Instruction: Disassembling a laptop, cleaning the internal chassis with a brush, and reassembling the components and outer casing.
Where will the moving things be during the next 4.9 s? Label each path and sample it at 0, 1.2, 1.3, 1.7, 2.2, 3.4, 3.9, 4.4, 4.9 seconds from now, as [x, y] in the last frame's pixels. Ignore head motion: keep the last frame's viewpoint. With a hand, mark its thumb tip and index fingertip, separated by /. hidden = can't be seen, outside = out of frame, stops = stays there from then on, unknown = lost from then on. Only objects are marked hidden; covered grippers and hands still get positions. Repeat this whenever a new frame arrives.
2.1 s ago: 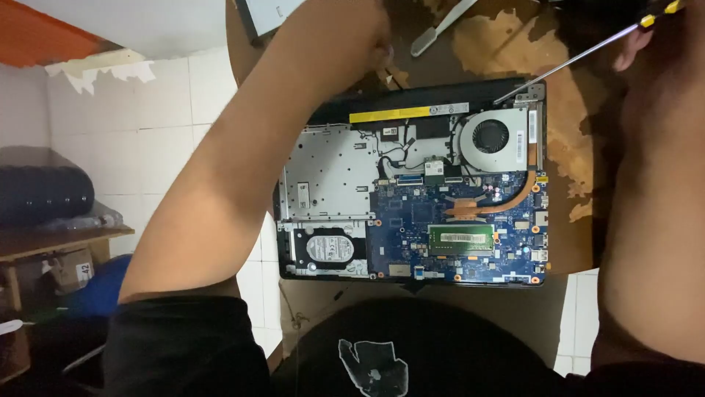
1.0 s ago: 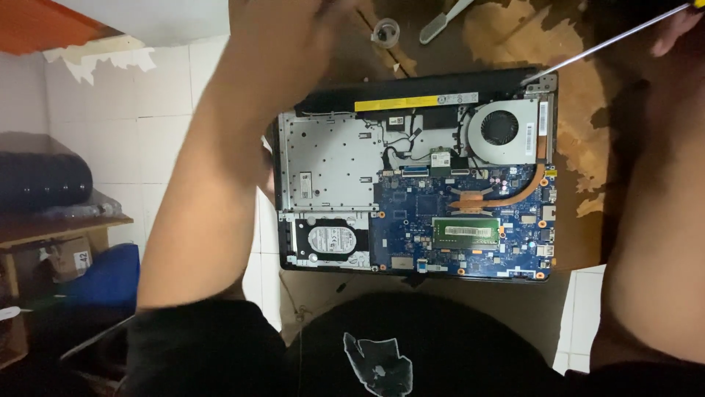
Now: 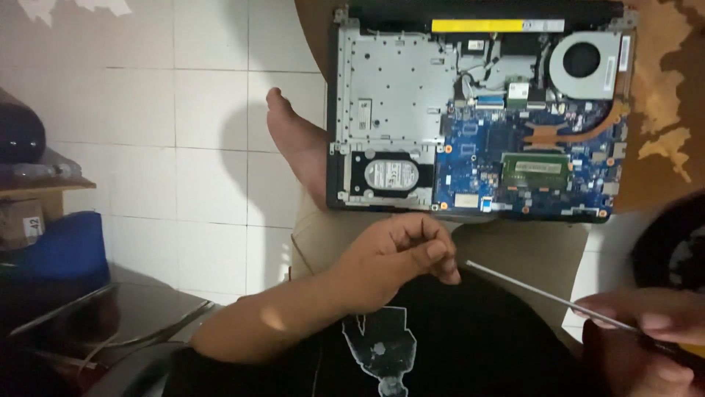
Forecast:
yellow and black screwdriver: [617, 324] [575, 294] [568, 280] [570, 237] [599, 195] [532, 149] [525, 150] [513, 154] [495, 144]
tiny screw: hidden [424, 231] [420, 225] [426, 218] [460, 179] [428, 154] [426, 151] [427, 152] [419, 149]
left hand: [439, 250]/[449, 254] [412, 231]/[421, 228] [409, 229]/[416, 222] [416, 221]/[423, 214] [422, 217]/[408, 149] [413, 202]/[406, 141] stops
right hand: [651, 313]/[574, 312] [601, 267]/[609, 278] [569, 280]/[595, 260] [599, 252]/[609, 232] [635, 210]/[624, 186] [541, 151]/[546, 130] [530, 153]/[539, 131] [510, 163]/[535, 120] [487, 167]/[515, 113]

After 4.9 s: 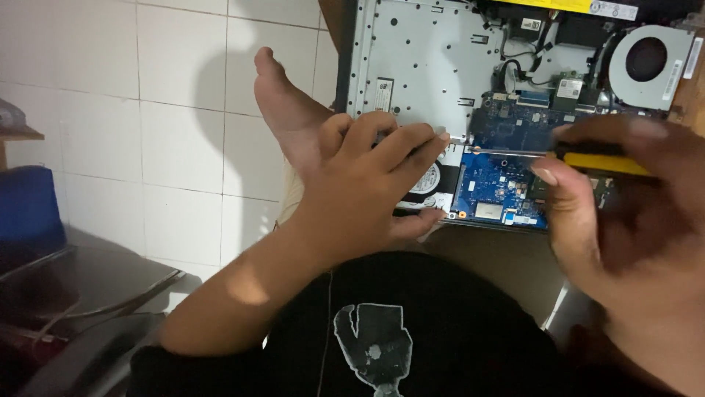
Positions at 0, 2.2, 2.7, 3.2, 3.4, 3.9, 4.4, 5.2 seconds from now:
yellow and black screwdriver: [567, 157] [633, 185] [610, 236] [579, 242] [564, 239] [627, 146] [600, 127] [599, 108]
tiny screw: [463, 149] [466, 201] hidden hidden hidden [477, 152] [462, 144] [463, 138]
left hand: [438, 207]/[444, 135] [456, 213]/[445, 211] [438, 194]/[427, 200] [436, 191]/[422, 208] [431, 182]/[420, 208] [451, 209]/[449, 136] [448, 209]/[447, 146] [447, 205]/[444, 146]
right hand: [545, 179]/[613, 123] [654, 220]/[658, 214] [635, 284]/[633, 224] [584, 260]/[592, 220] [578, 266]/[594, 224] [674, 150]/[650, 135] [613, 117]/[632, 98] [628, 97]/[613, 111]

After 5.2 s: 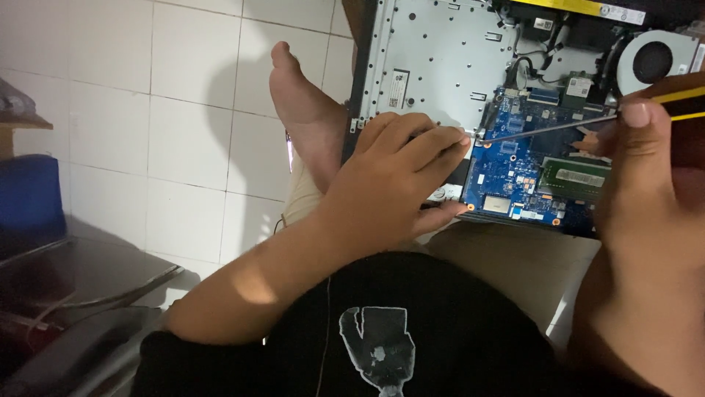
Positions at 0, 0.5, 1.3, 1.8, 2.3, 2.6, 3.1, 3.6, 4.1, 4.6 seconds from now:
yellow and black screwdriver: [611, 117] [619, 113] [625, 113] [630, 114] [627, 114] [626, 115] [607, 131] [576, 142] [558, 146] [563, 147]
right hand: [640, 106]/[624, 121] [653, 103]/[626, 115] [658, 99]/[640, 104] [674, 97]/[637, 111] [663, 98]/[638, 105] [656, 102]/[640, 109] [621, 131]/[623, 126] [547, 142]/[653, 85] [528, 141]/[611, 100] [564, 145]/[615, 91]

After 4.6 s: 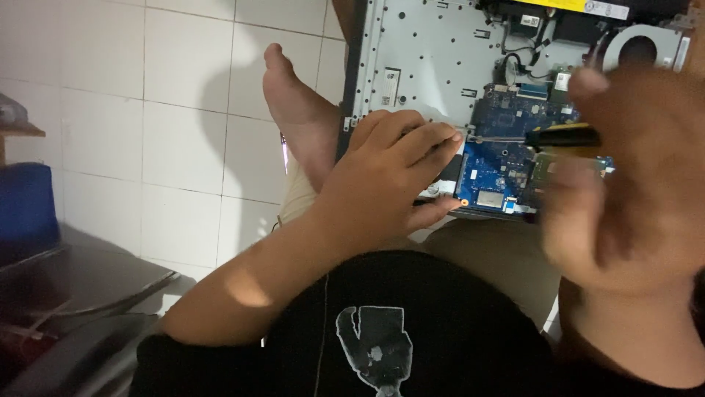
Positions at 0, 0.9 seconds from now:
yellow and black screwdriver: [545, 138] [565, 130]
right hand: [546, 136]/[591, 81] [591, 113]/[610, 59]

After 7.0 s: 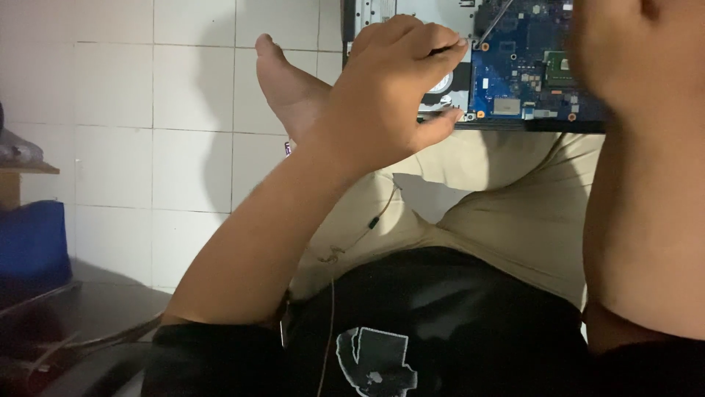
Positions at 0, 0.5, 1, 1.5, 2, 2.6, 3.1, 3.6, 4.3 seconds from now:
yellow and black screwdriver: hidden hidden [683, 51] outside outside outside outside outside outside
left hand: [454, 107]/[467, 50] [449, 109]/[462, 50] [433, 120]/[448, 4] [482, 7]/outside outside outside outside outside outside

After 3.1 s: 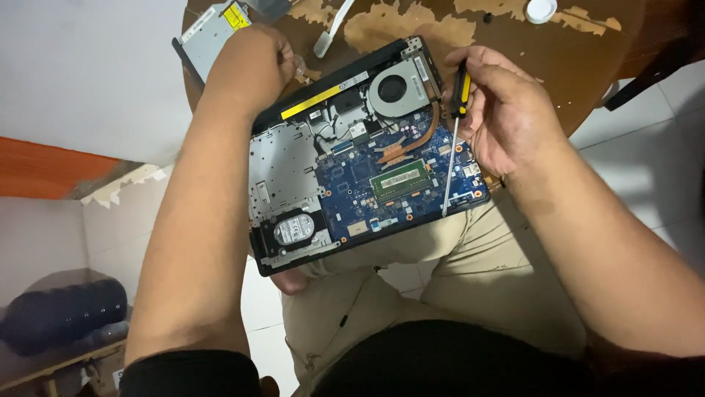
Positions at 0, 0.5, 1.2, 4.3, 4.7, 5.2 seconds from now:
yellow and black screwdriver: [456, 125] [460, 124] [463, 128] [453, 256] [445, 269] [420, 253]
left hand: [285, 67]/[284, 72] [286, 61]/[282, 61] [285, 65]/[287, 60] [305, 277]/[234, 302] [307, 278]/[232, 314] [313, 267]/[247, 261]
right hand: [477, 61]/[452, 57] [479, 62]/[455, 57] [484, 65]/[458, 61] [496, 281]/[487, 235] [479, 274]/[474, 247] [448, 262]/[453, 239]

